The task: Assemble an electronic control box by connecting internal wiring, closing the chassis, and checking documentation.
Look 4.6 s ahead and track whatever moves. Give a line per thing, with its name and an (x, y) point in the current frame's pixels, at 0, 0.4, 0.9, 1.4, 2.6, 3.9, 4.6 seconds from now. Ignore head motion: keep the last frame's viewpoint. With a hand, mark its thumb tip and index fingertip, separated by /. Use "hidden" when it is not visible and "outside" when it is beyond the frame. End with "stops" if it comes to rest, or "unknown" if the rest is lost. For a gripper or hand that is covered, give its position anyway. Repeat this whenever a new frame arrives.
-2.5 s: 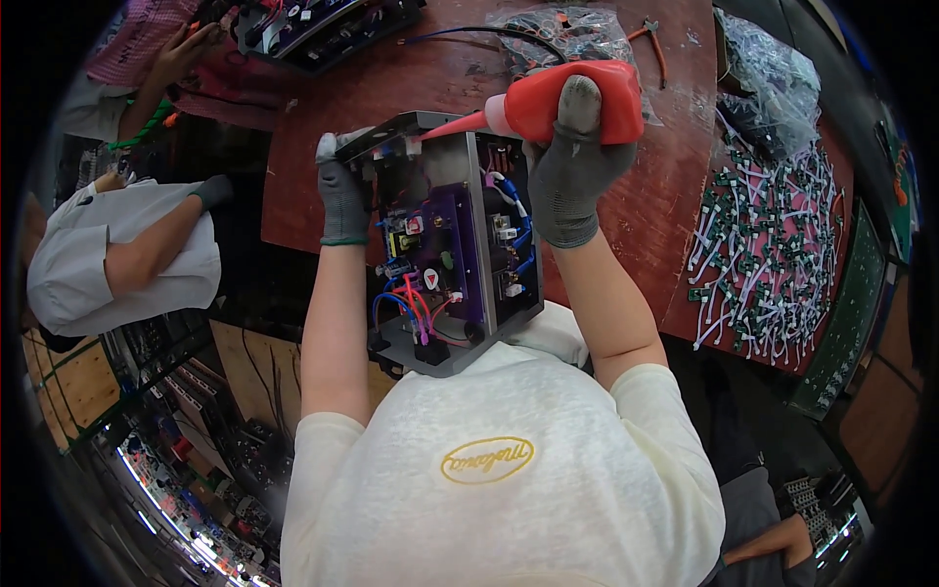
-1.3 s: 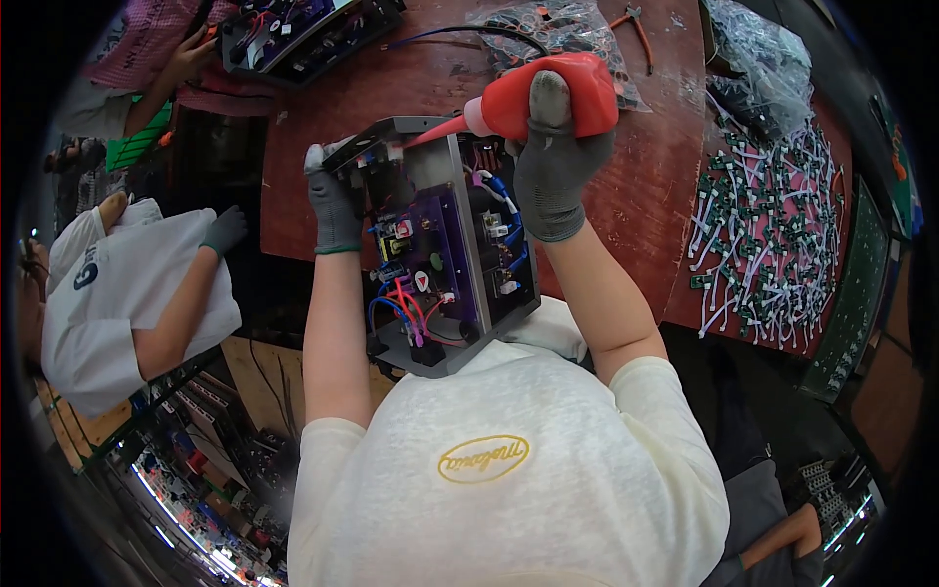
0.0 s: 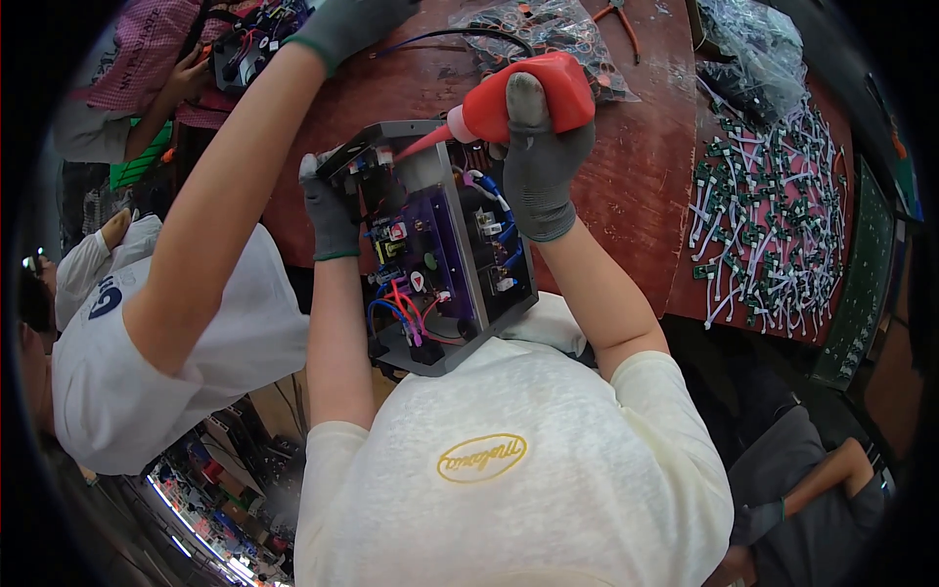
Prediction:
red glue squeeze bottle: (521, 101) (612, 108) (664, 99) (662, 107) (600, 185) (652, 82) (650, 90)
open electronic control box: (428, 247) (435, 239) (468, 224) (464, 227) (463, 226) (476, 227) (479, 206)
left hand: (303, 156)/(339, 135) (310, 147)/(345, 137) (353, 119)/(390, 120) (353, 122)/(387, 125) (347, 123)/(384, 123) (390, 260)/(398, 240) (375, 143)/(390, 127)
right hand: (518, 76)/(520, 76) (656, 87)/(618, 90) (681, 90)/(663, 91) (657, 102)/(666, 96) (609, 202)/(591, 190) (664, 57)/(678, 65) (553, 344)/(559, 317)

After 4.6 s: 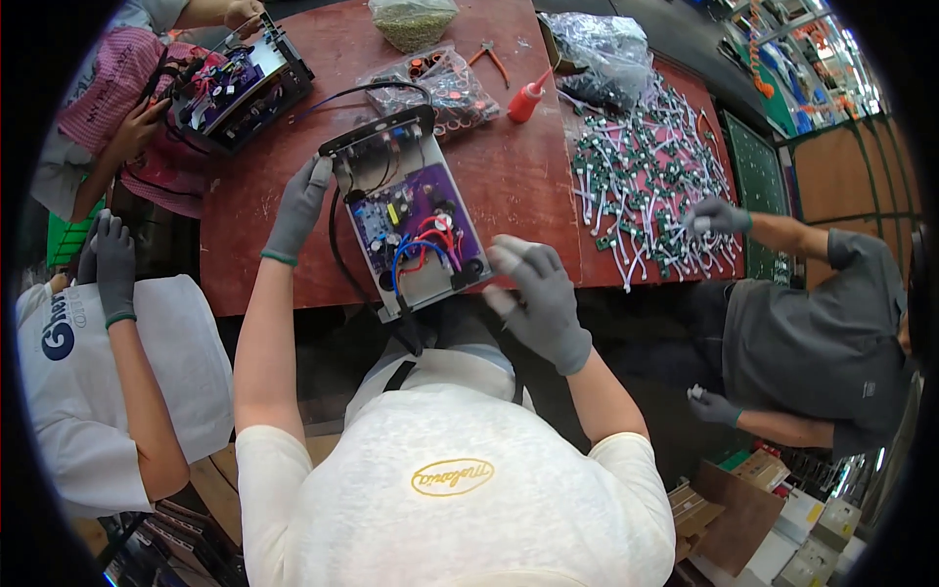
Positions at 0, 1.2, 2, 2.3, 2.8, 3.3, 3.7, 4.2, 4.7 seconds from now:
open electronic control box: (406, 216) (598, 283) hidden hidden hidden hidden hidden hidden hidden
left hand: (321, 166)/(330, 158) (588, 193)/(585, 181) (384, 232)/(378, 222) (334, 265)/(332, 260) (359, 270)/(367, 281) (351, 268)/(359, 280) (359, 265)/(366, 274) (359, 254)/(366, 265) (362, 277)/(360, 286)
right hand: (497, 284)/(495, 251) (659, 377)/(658, 371) (516, 214)/(521, 195) (486, 183)/(487, 176) (455, 189)/(456, 184) (449, 193)/(448, 189) (455, 190)/(455, 185) (452, 182)/(454, 178) (496, 157)/(495, 149)

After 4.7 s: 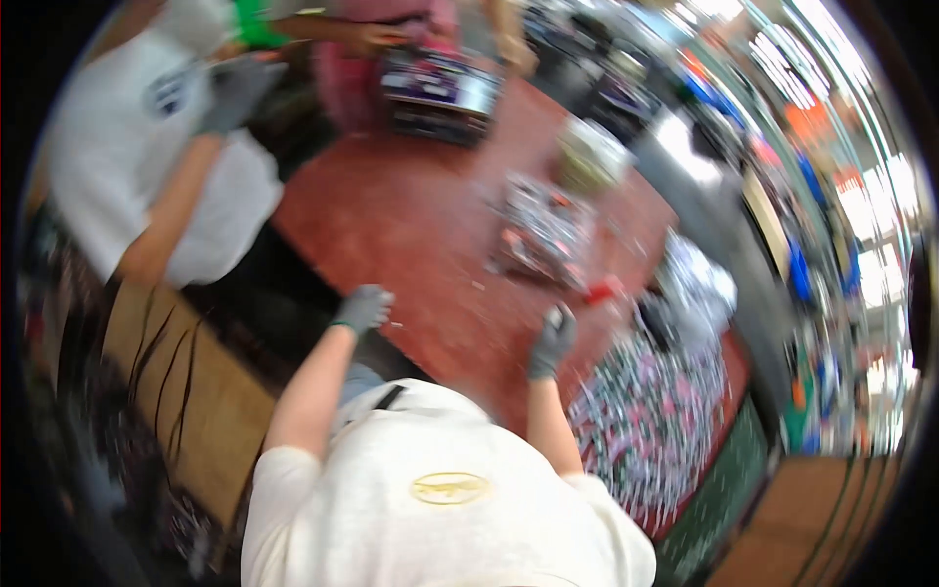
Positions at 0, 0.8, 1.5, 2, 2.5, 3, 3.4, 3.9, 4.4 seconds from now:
red glue squeeze bottle: (603, 291) (608, 286) (607, 278) (592, 251) (587, 259) (589, 260) (586, 261) (606, 274) (599, 292)
left hand: (387, 304)/(380, 310) (386, 292)/(382, 300) (562, 215)/(562, 208) (566, 202)/(570, 214) (564, 218)/(561, 219) (568, 213)/(569, 223) (574, 217)/(574, 224) (569, 223)/(569, 228) (579, 229)/(581, 226)
right hand: (553, 311)/(557, 305) (611, 279)/(621, 276) (600, 275)/(610, 263) (584, 243)/(589, 231) (578, 250)/(579, 233) (582, 250)/(587, 238) (581, 251)/(585, 240) (588, 256)/(592, 240) (595, 281)/(604, 268)

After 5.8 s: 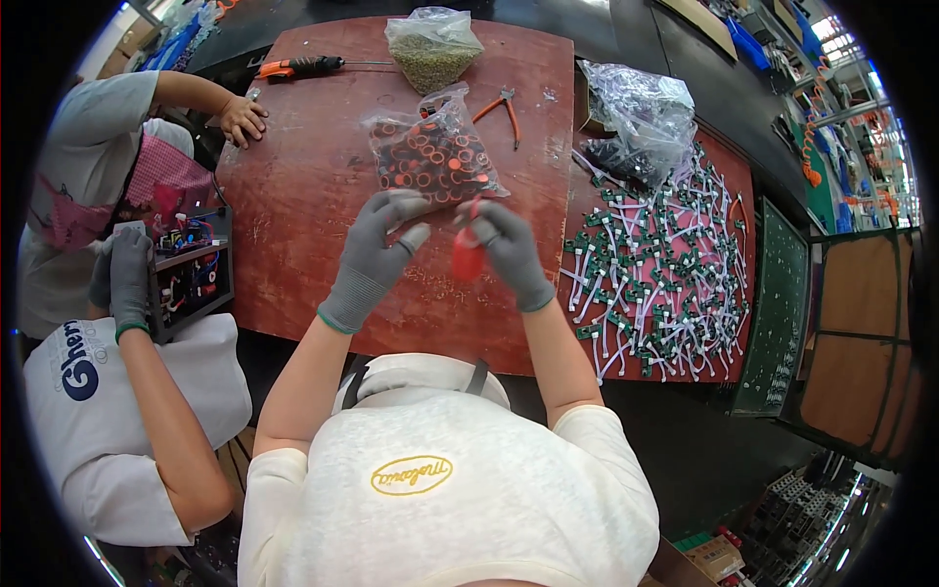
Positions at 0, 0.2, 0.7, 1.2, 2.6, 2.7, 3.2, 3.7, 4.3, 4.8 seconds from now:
red glue squeeze bottle: (468, 249) (527, 176) (544, 160) stops
clear bag of orange and black knobs: (433, 153) (433, 153) (433, 153) (431, 157) (455, 128) stops
left hand: (420, 229)/(425, 211) (389, 241)/(391, 226) (383, 246)/(377, 236) (408, 215)/(379, 187) (337, 315)/(349, 330) (334, 331)/(346, 346) (332, 405)/(343, 410) (348, 449)/(352, 448) (474, 493)/(443, 481) (465, 415)/(444, 408)
right hand: (476, 222)/(468, 209) (538, 162)/(535, 151) (560, 149)/(564, 135) (468, 216)/(468, 207) (426, 225)/(420, 212) (411, 227)/(404, 212) (419, 284)/(413, 275) (452, 244)/(446, 243) (457, 253)/(451, 256) (456, 259)/(447, 260)

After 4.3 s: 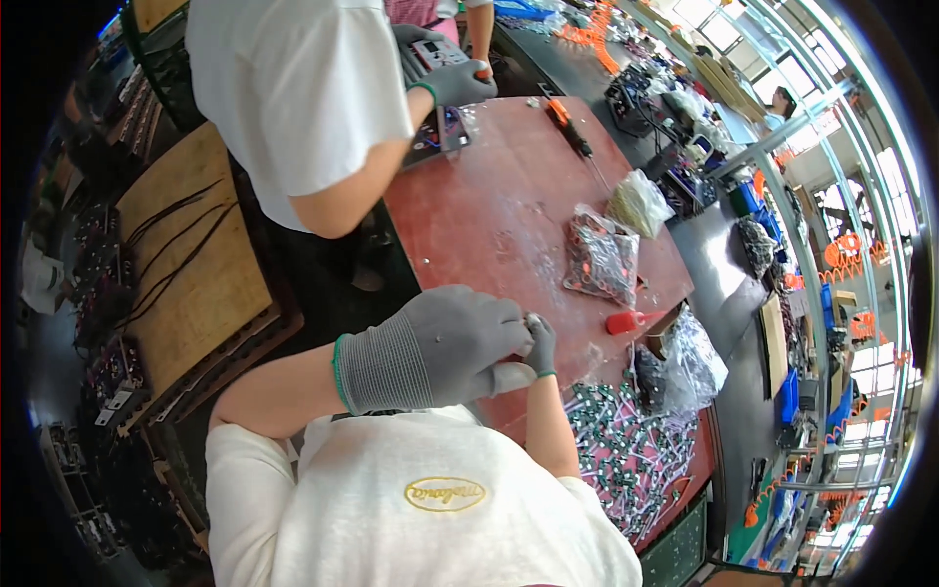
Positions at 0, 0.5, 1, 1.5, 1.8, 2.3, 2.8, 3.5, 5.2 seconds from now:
left hand: (519, 377)/(508, 351) (523, 352)/(509, 338) (456, 320)/(446, 310) (444, 321)/(430, 318) (396, 329)/(383, 333) (401, 329)/(389, 333) (393, 343)/(383, 346) (364, 337)/(355, 340) (350, 336)/(343, 341)

